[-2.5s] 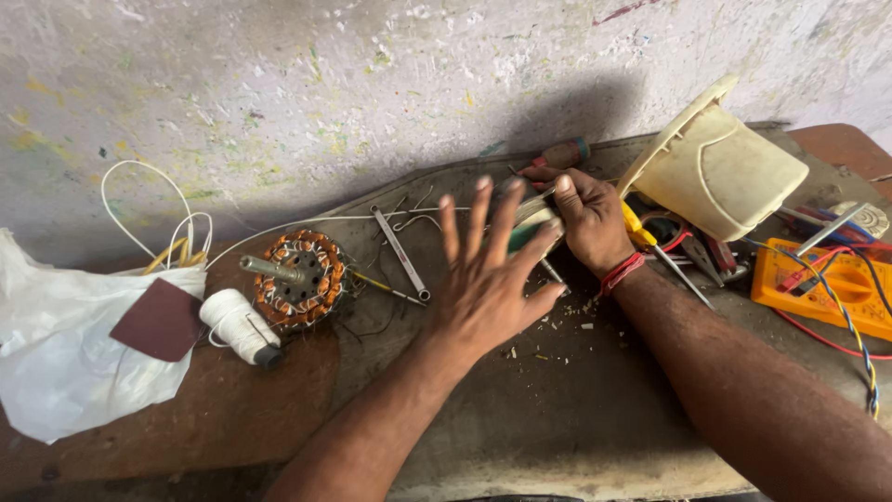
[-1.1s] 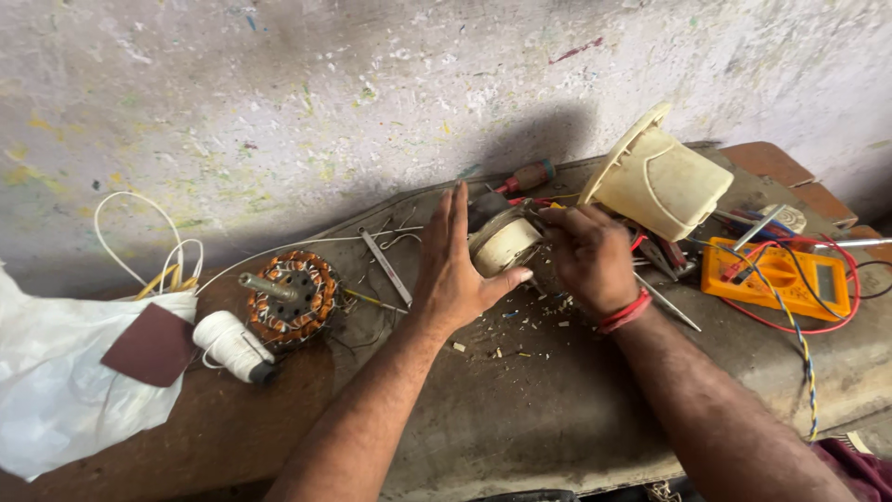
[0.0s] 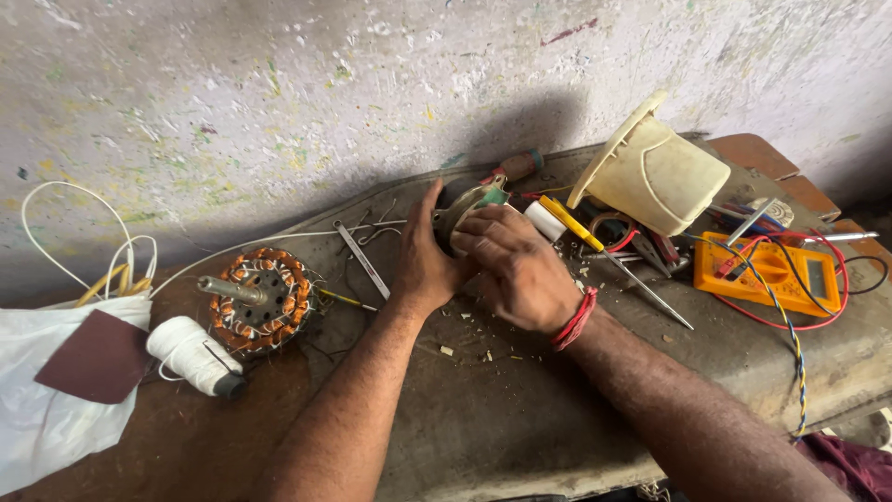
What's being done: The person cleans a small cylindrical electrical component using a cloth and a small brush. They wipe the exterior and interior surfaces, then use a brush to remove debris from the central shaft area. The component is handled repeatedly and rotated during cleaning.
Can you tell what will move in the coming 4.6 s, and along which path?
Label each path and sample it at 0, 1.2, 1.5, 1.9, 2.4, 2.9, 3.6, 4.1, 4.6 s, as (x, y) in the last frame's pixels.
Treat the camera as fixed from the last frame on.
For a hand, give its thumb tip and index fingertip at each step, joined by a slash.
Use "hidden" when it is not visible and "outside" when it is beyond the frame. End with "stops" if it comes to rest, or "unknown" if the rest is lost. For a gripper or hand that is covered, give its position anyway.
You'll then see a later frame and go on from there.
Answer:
cream and black electric motor: (470, 216) (469, 231) (474, 227) (467, 227) (473, 235) (460, 233) (449, 216) (440, 210) (451, 206)
yellow-handled scissors: (602, 251) (602, 251) (602, 251) (602, 251) (602, 251) (602, 251) (766, 185) (603, 85) (611, 115)
green sandpaper strip: (488, 199) (505, 217) (508, 212) (503, 220) (508, 238) (520, 262) (515, 292) stops
left hand: (490, 250)/(435, 180) (444, 206)/(433, 187) (454, 222)/(433, 189) (446, 217)/(437, 193) (456, 221)/(442, 195) (437, 223)/(435, 198) (424, 200)/(417, 191) (438, 215)/(407, 174) (485, 243)/(423, 175)
right hand: (490, 274)/(465, 240) (508, 234)/(510, 220) (508, 225)/(515, 211) (508, 228)/(521, 225) (505, 236)/(526, 247) (528, 246)/(534, 244) (648, 233)/(644, 215) (522, 119)/(489, 134) (505, 147)/(499, 161)

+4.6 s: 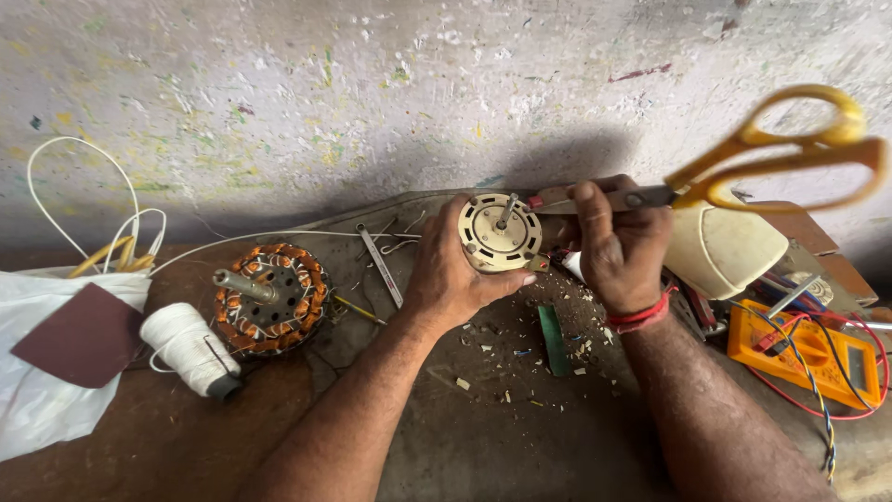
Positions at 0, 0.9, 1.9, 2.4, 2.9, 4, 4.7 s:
yellow-handled scissors: (711, 177) (671, 177) (689, 183) (694, 190) (698, 190) (614, 297) (635, 301)
right hand: (580, 188)/(567, 201) (556, 198)/(546, 203) (570, 205)/(552, 208) (563, 210)/(550, 213) (559, 220)/(549, 227) (519, 256)/(505, 242) (518, 259)/(513, 248)

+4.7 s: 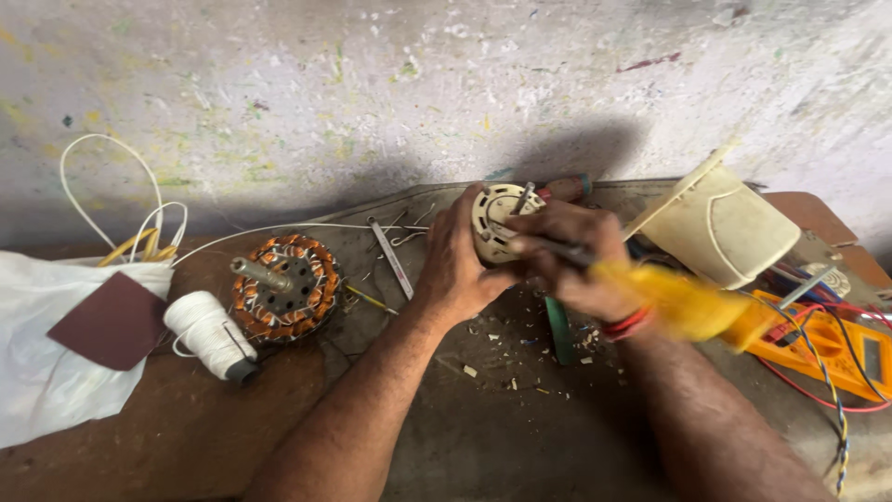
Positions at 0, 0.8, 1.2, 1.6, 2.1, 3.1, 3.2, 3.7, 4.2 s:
cream and black electric motor: (503, 224) (504, 227) (515, 225) (522, 225) stops
yellow-handled scissors: (637, 284) (643, 283) (699, 203) (661, 117) (623, 101) (573, 84) (590, 82) (598, 80) (600, 77)
left hand: (532, 275)/(478, 184) (536, 273)/(485, 186) (540, 277)/(485, 185) (543, 280)/(492, 180) stops
right hand: (523, 245)/(518, 234) (530, 254)/(528, 238) (571, 206)/(565, 200) (554, 169)/(559, 168) (535, 168)/(538, 169) (524, 169)/(526, 181) (525, 165)/(528, 178) (525, 158)/(526, 173) (531, 156)/(529, 170)

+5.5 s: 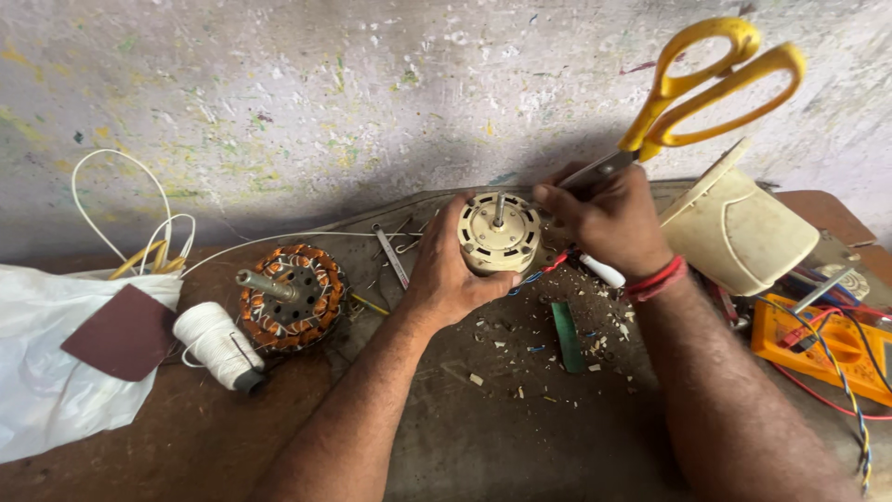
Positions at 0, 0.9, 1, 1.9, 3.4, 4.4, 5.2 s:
yellow-handled scissors: (662, 125) (640, 145) (653, 120) (650, 159) (635, 143) (545, 257) (537, 266)
left hand: (514, 278)/(468, 193) (514, 277)/(469, 191) (512, 276)/(467, 191) (517, 280)/(470, 195) (480, 233)/(472, 187) (479, 233)/(462, 199) (480, 255)/(487, 253)
right hand: (542, 191)/(547, 197) (526, 194)/(525, 193) (529, 196)/(529, 200) (535, 205)/(536, 207) (519, 235)/(519, 231) (541, 186)/(544, 192) (540, 199)/(565, 201)

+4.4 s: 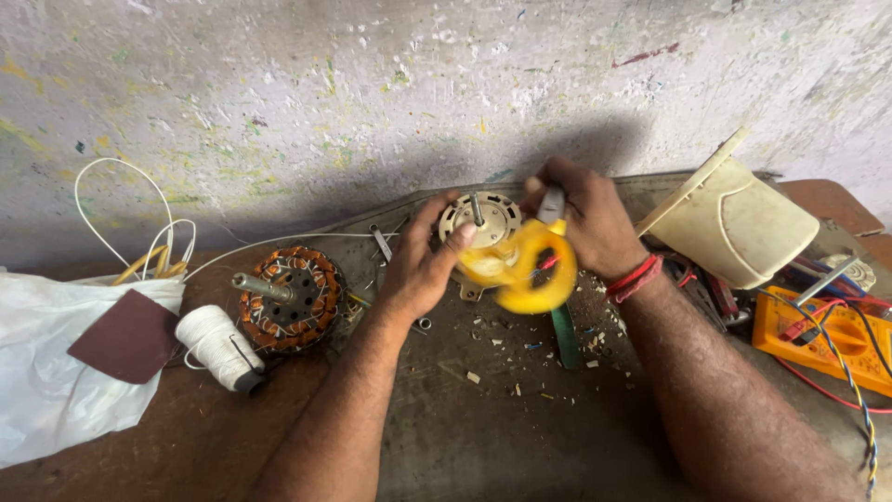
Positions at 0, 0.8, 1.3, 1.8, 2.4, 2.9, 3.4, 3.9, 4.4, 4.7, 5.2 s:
cream and black electric motor: (479, 240) (494, 245) (508, 258) (517, 266) (511, 272) stops
yellow-handled scissors: (535, 251) (528, 260) (544, 288) (564, 309) (613, 312) (664, 315) (651, 285) (646, 284) (655, 286) (665, 292) (661, 300)
left hand: (468, 229)/(454, 195) (470, 251)/(480, 248) (500, 285)/(452, 213) (521, 303)/(497, 210) (512, 320)/(490, 215) (510, 325)/(488, 223) stops
right hand: (529, 180)/(532, 186) (529, 193)/(554, 194) (538, 229)/(554, 217) (588, 270)/(562, 226) (617, 266)/(590, 232) (559, 315)/(525, 288) (547, 303)/(514, 288) (542, 303)/(512, 288) (551, 298)/(520, 285) stops

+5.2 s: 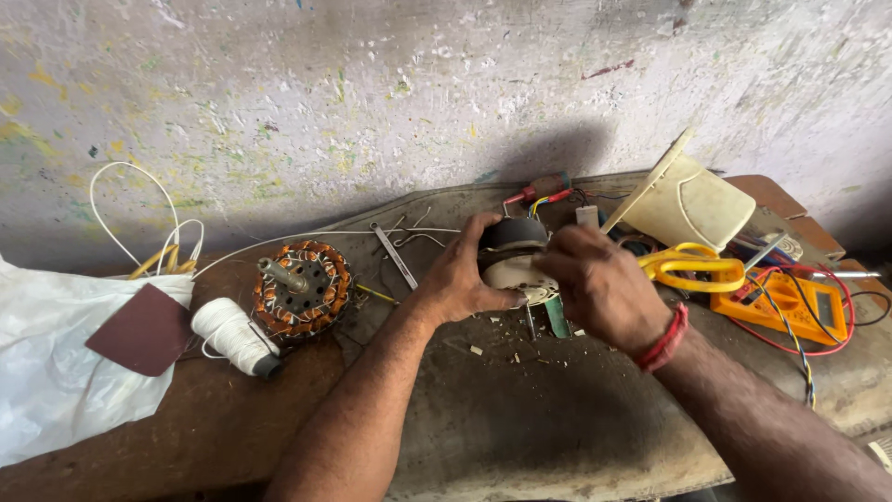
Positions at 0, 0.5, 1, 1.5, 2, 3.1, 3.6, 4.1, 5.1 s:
cream and black electric motor: (516, 261) (514, 262) (514, 263) (535, 260) (526, 260) (493, 270) (487, 265) (492, 267) (514, 258)
yellow-handled scissors: (652, 266) (653, 272) (658, 286) (678, 306) (686, 304) (621, 295) (637, 299) (635, 297) (643, 290)
left hand: (520, 303)/(498, 222) (520, 301)/(497, 217) (519, 302)/(496, 217) (549, 300)/(539, 213) (552, 294)/(531, 193) (497, 315)/(473, 229) (488, 298)/(465, 225) (511, 299)/(491, 211) (527, 302)/(505, 208)
right hand: (559, 277)/(533, 265) (564, 280)/(544, 264) (567, 269)/(552, 254) (606, 285)/(598, 253) (607, 278)/(607, 255) (543, 306)/(527, 271) (555, 286)/(543, 266) (557, 285)/(548, 262) (565, 289)/(550, 266)

